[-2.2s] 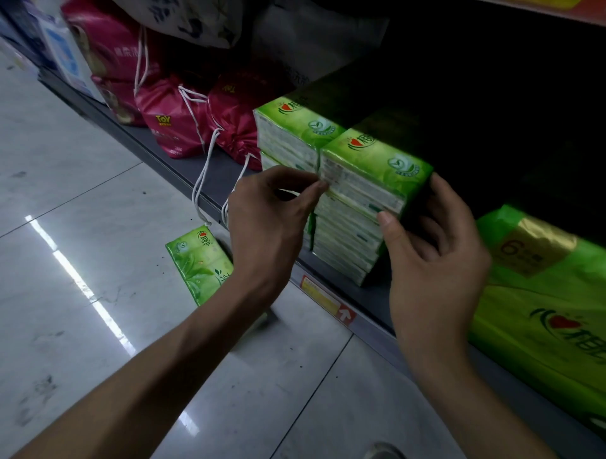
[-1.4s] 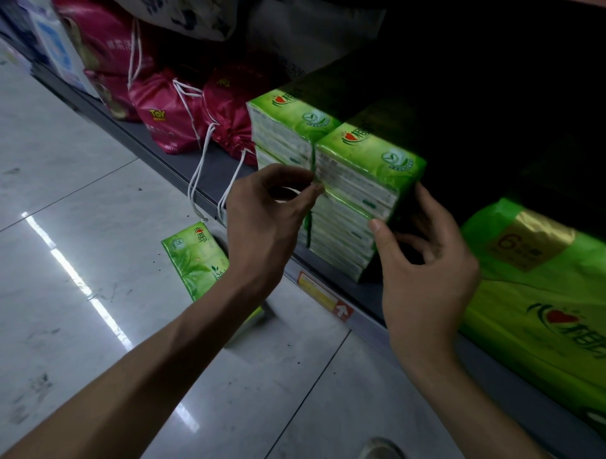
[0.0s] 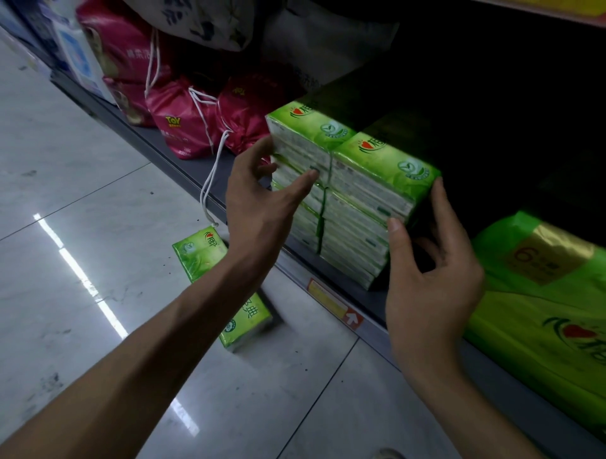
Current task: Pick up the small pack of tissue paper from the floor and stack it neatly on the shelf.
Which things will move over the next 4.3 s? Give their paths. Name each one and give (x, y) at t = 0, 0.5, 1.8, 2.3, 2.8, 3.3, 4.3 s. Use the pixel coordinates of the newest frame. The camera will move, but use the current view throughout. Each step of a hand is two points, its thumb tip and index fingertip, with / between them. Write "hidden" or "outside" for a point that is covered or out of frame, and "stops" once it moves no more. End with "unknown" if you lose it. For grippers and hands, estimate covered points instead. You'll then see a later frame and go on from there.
small green tissue pack: (217, 279) (217, 279) (209, 288) (202, 283) (201, 290) (182, 301) (182, 313)
left hand: (316, 168)/(273, 134) (325, 181)/(287, 145) (210, 307)/(201, 300) (200, 313)/(212, 321) (168, 310)/(176, 300) (118, 277)/(125, 274) (95, 347)/(70, 316)
right hand: (398, 224)/(447, 184) (393, 244)/(431, 198) (237, 331)/(262, 296) (214, 339)/(260, 290) (214, 326)/(242, 322) (243, 369)/(263, 294) (291, 312)/(300, 280)

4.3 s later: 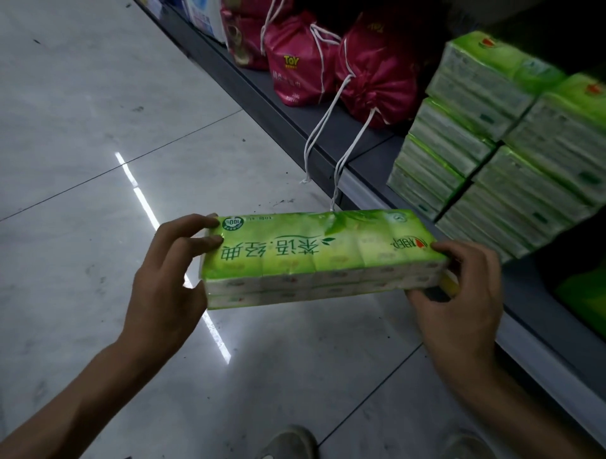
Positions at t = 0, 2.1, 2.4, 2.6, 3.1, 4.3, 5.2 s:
small green tissue pack: (322, 256) (483, 55) (550, 7) (589, 6) (589, 13) outside (540, 3)
left hand: (226, 272)/(214, 239) (265, 163)/(290, 169) (393, 116)/(393, 137) (429, 117)/(458, 136) (523, 70)/(509, 117) (467, 40)/(468, 10) (480, 19)/(455, 7)
right hand: (410, 277)/(434, 245) (572, 96)/outside (526, 146)/outside (539, 133)/outside (529, 115)/outside (560, 66)/outside (586, 25)/outside

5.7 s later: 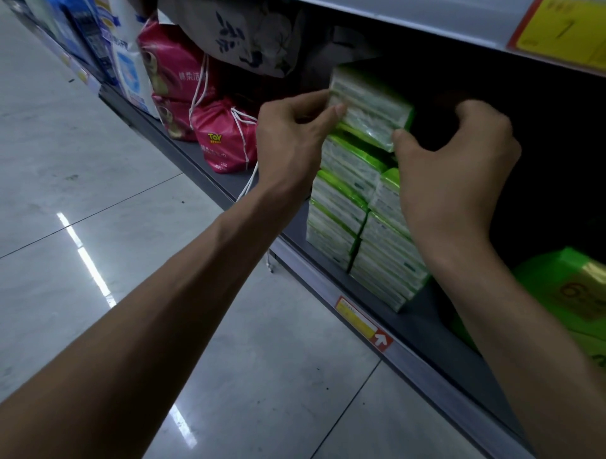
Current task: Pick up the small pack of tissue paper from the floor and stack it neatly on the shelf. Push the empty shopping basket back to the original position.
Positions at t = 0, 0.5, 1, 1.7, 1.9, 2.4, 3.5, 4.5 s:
small green tissue pack: (372, 104) (363, 125) (363, 124) (376, 112) (376, 112) (376, 112) (376, 112) hidden
left hand: (341, 110)/(327, 99) (323, 140)/(314, 123) (329, 168)/(321, 126) (581, 246)/(547, 84) unknown
right hand: (401, 122)/(420, 124) (390, 166)/(409, 116) (379, 183)/(403, 128) outside unknown

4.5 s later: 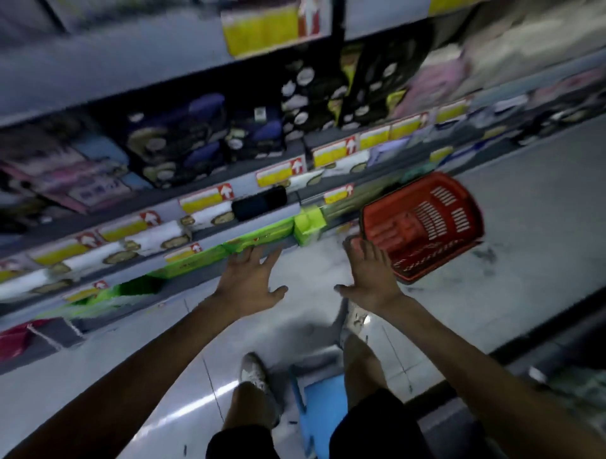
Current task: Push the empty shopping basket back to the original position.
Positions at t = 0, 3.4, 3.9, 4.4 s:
red shopping basket: (421, 227) outside outside outside
right hand: (333, 287)/(348, 242) outside outside outside

